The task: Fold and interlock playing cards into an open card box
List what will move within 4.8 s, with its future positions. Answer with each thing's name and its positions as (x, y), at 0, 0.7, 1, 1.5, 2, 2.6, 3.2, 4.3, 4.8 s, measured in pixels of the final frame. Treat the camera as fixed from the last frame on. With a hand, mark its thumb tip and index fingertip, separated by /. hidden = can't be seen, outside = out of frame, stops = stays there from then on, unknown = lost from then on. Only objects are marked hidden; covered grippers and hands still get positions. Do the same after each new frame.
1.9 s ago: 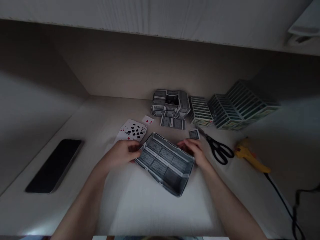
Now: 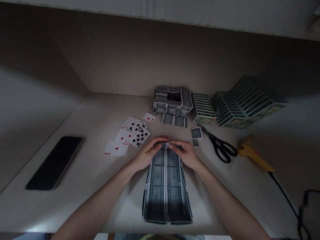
open box of playing cards: (166, 185) (163, 175) (162, 179) (169, 162) (169, 163) (165, 151) (173, 165) (171, 163) (171, 161)
left hand: (162, 145)/(168, 140) (154, 163)/(161, 137) (157, 150)/(162, 145) (154, 145)/(159, 140) (155, 140)/(158, 143) (138, 130)/(143, 129) (152, 137)/(157, 136) (147, 140)/(150, 130) (156, 143)/(155, 129)
right hand: (170, 147)/(165, 143) (188, 140)/(176, 133) (179, 149)/(172, 138) (184, 142)/(180, 137) (178, 141)/(176, 140) (186, 138)/(183, 137) (180, 137)/(174, 130) (185, 141)/(180, 131) (183, 142)/(179, 130)

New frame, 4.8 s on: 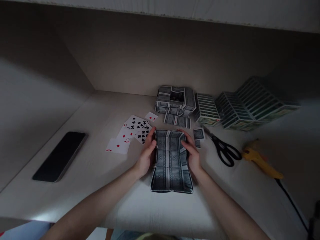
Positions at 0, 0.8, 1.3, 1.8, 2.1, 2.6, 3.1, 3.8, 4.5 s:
open box of playing cards: (171, 161) (166, 151) (166, 145) (152, 170) (162, 168) (166, 160) (166, 157) (170, 158) (171, 150)
left hand: (156, 142)/(156, 128) (146, 140)/(147, 130) (154, 146)/(151, 125) (141, 127)/(146, 133) (128, 122)/(138, 126) (140, 134)/(150, 131) (147, 143)/(152, 132) (145, 145)/(149, 145) (143, 154)/(155, 137)
right hand: (184, 142)/(181, 130) (180, 147)/(179, 133) (187, 141)/(183, 134) (179, 149)/(177, 131) (183, 150)/(177, 140) (187, 143)/(181, 138) (185, 144)/(181, 136) (189, 141)/(185, 139) (192, 155)/(192, 137)

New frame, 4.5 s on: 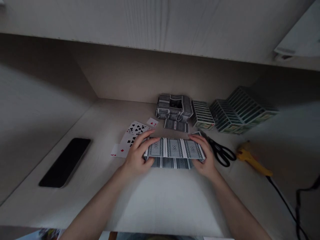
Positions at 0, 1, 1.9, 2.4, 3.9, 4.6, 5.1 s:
open box of playing cards: (174, 151) (174, 153) (175, 154) (169, 153) (170, 162) (175, 172) (175, 166)
left hand: (149, 156)/(160, 140) (160, 159)/(159, 140) (161, 162)/(160, 139) (162, 160)/(159, 138) (151, 140)/(152, 138) (158, 146)/(165, 141) (157, 147)/(152, 135)
right hand: (193, 156)/(191, 139) (186, 163)/(190, 141) (187, 167)/(184, 142) (178, 165)/(174, 144) (179, 148)/(176, 153) (174, 146)/(165, 135) (187, 142)/(186, 133)

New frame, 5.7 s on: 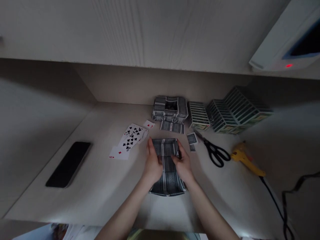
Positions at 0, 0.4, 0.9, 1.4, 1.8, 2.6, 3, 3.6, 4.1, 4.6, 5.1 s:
open box of playing cards: (167, 167) (165, 167) (166, 166) (165, 167) (153, 164) (157, 170) (157, 167) (158, 164) (160, 161) (159, 158) (159, 156)
left hand: (161, 157)/(150, 139) (140, 155)/(138, 144) (156, 171)/(150, 148) unknown
right hand: (172, 153)/(177, 139) (177, 155)/(182, 142) (170, 165)/(175, 148) (176, 153)/(184, 138) (176, 148)/(175, 143) (176, 149)/(172, 149) (176, 148)/(172, 147) (176, 155)/(175, 141) (179, 156)/(177, 141) (180, 153)/(181, 139) (181, 158)/(183, 140)

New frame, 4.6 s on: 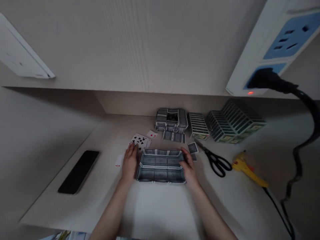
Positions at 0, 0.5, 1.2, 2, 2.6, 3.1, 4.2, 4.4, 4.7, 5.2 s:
open box of playing cards: (161, 166) (162, 165) (161, 182) (166, 185) stops
black-suit playing card: (137, 148) (139, 154) (144, 151) (157, 142) (156, 147) (156, 147) (156, 147) hidden hidden hidden
long folded card strip: (177, 137) (177, 137) (177, 137) (177, 137) (177, 137) (172, 142) (176, 136) (177, 137) (176, 142) (179, 140)
short folded card piece: hidden hidden hidden hidden (165, 136) (163, 140) (152, 139) (154, 140) (160, 141) (162, 141)
left hand: (138, 154)/(138, 145) (139, 156)/(140, 148) (144, 148)/(142, 148) (157, 139)/(157, 135) (161, 140)/(162, 141) (159, 138)/(158, 138) (159, 140)/(158, 141) (160, 143)/(156, 141) (165, 147)/(162, 137) (166, 148)/(165, 135)
right hand: (181, 162)/(182, 148) (182, 166)/(183, 149) (181, 169)/(176, 158) (179, 147)/(182, 140) (179, 143)/(181, 139) (175, 143)/(175, 146) (182, 139)/(184, 143) (184, 138)/(183, 142) (181, 143)/(182, 138) (183, 140)/(183, 135)

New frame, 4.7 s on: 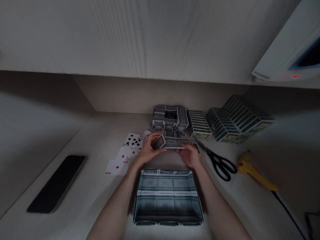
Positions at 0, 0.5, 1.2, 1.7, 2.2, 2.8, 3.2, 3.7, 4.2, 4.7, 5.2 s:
left hand: (165, 150)/(161, 137) (165, 150)/(165, 135) (164, 149)/(164, 135) (166, 151)/(165, 136) (167, 150)/(166, 138) (169, 153)/(168, 142) (168, 154)/(169, 143) (168, 154)/(169, 143) (166, 150)/(165, 141) stops
right hand: (183, 144)/(183, 138) (185, 141)/(184, 135) (184, 141)/(184, 134) (181, 142)/(181, 134) (174, 149)/(175, 136) (173, 150)/(173, 139) (173, 152)/(173, 140) (172, 151)/(171, 140) (176, 145)/(177, 136) (173, 148)/(174, 137) (171, 150)/(171, 139)

